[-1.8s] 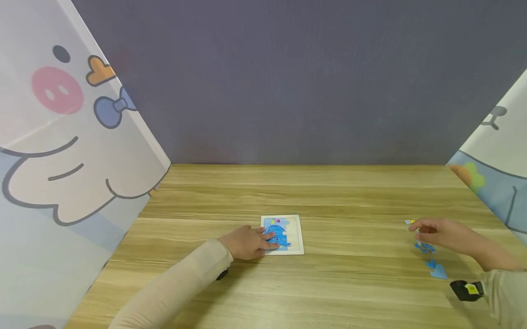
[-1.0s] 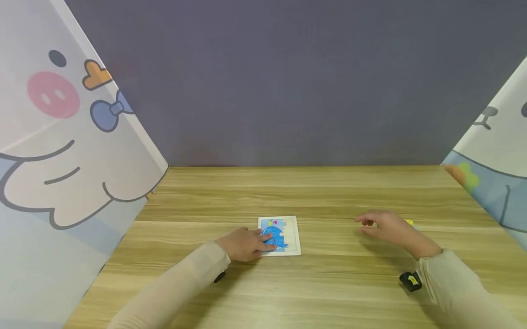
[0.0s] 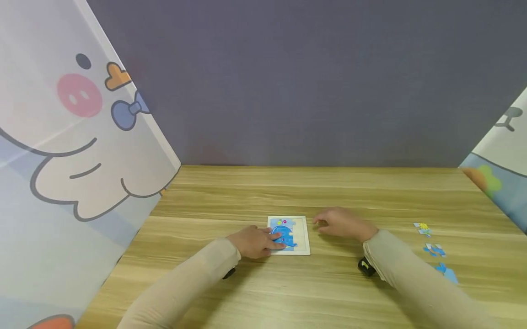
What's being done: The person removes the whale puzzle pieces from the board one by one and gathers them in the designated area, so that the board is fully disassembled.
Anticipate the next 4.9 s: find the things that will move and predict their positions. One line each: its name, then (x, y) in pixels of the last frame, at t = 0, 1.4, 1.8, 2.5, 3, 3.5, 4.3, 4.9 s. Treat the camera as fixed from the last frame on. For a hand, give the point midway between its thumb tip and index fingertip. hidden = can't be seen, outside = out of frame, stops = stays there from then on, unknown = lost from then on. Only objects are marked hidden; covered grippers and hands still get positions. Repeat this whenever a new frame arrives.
right hand: (318, 232) (296, 231) (295, 230) (294, 226) (295, 226) (294, 225) (290, 226) (299, 220)

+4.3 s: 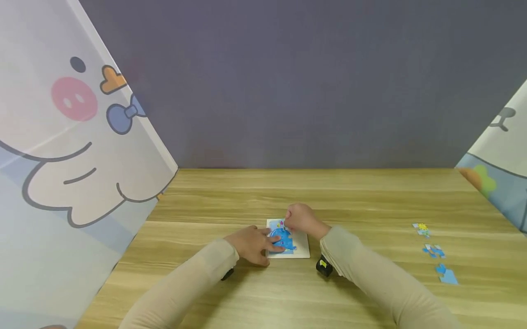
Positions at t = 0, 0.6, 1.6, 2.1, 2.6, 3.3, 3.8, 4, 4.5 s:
light blue puzzle piece with pink dot: (282, 224) (294, 221) (342, 222) (370, 219) (390, 215) hidden hidden hidden (394, 227)
left hand: (277, 263) (277, 264) (282, 247) (282, 249) (280, 252) stops
right hand: (290, 228) (298, 222) (348, 220) (379, 218) (401, 215) unknown

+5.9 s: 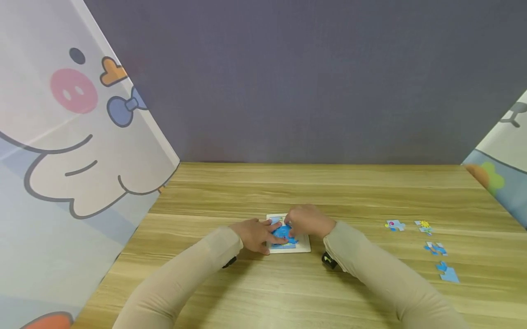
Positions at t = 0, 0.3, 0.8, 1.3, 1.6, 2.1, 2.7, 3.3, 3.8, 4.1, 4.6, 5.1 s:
solid blue whale-body puzzle piece: (285, 231) (284, 231) (285, 230) (285, 230) (283, 228) (287, 227) (300, 228) (327, 227) (358, 230) (374, 232) (397, 239) (409, 243)
right hand: (288, 235) (289, 237) (289, 237) (289, 238) (286, 231) (287, 225) (300, 223) (330, 223) (362, 225) (379, 227) (403, 234) (415, 237)

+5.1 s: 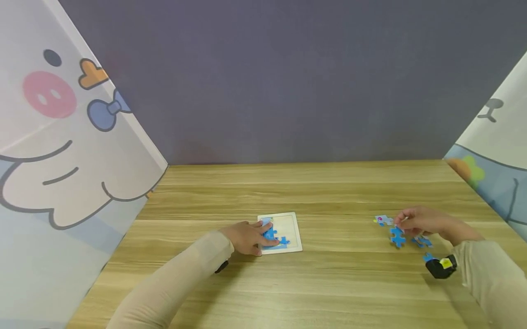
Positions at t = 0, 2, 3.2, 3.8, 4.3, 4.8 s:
right hand: (403, 232) (381, 226) (295, 243) (290, 249) (288, 249) (284, 245)

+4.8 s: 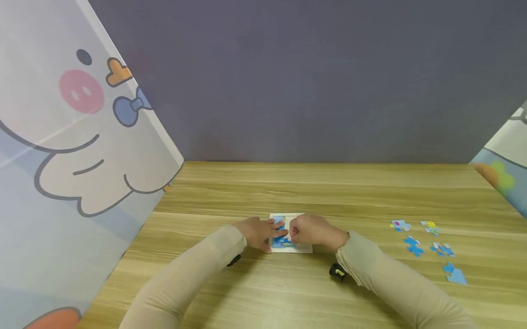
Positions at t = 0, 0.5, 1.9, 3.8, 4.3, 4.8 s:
blue whale-belly edge puzzle piece: (288, 241) (305, 237) hidden (420, 266) stops
right hand: (295, 245) (312, 240) unknown

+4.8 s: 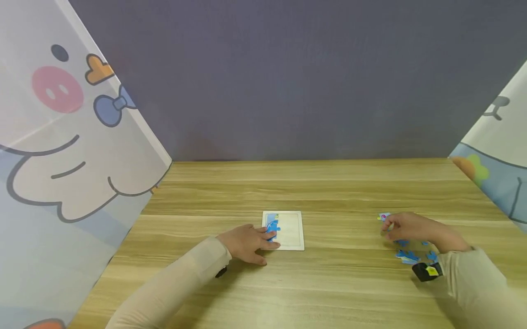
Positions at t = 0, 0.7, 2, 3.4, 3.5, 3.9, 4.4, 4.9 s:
pale blue corner puzzle piece: (272, 218) (272, 218) (272, 218) (270, 218) (271, 219) (270, 218) (270, 219) (293, 214)

